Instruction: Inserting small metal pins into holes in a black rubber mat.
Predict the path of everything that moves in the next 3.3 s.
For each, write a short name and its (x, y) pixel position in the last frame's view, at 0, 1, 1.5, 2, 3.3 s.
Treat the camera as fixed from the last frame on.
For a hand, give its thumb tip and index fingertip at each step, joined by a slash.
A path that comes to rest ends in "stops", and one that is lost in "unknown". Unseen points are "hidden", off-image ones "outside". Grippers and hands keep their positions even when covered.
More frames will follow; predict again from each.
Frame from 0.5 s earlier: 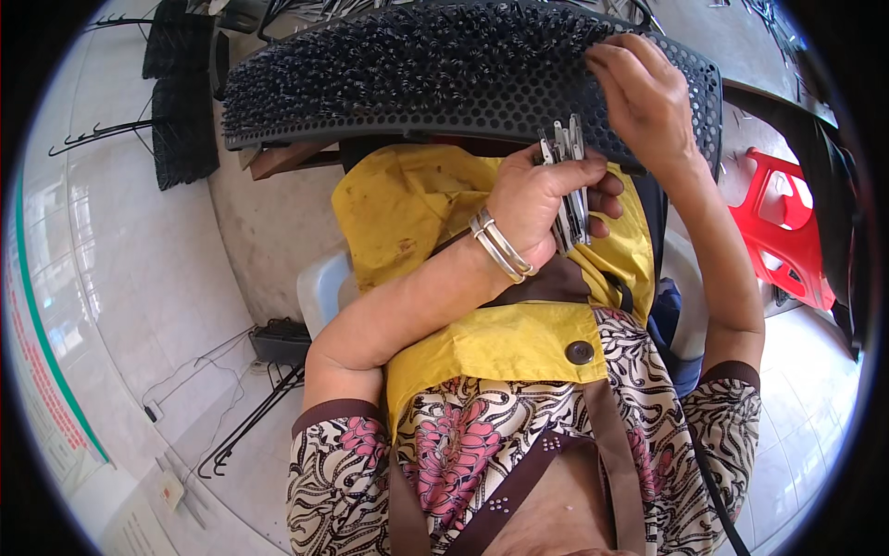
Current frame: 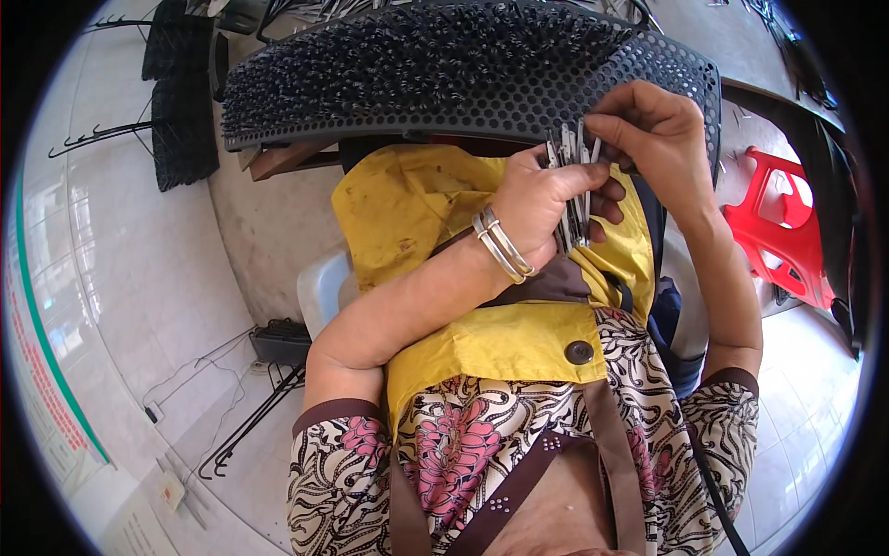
small metal pin: hidden hidden (599, 130) (642, 84) (590, 48)
left hand: (603, 167)/(609, 163) (585, 139)/(600, 144) (597, 164)/(608, 166) (585, 161)/(591, 164) (593, 163)/(597, 166)
right hand: (595, 122)/(598, 119) (610, 174)/(609, 149) (606, 137)/(605, 125) (647, 81)/(653, 65) (606, 63)/(601, 49)

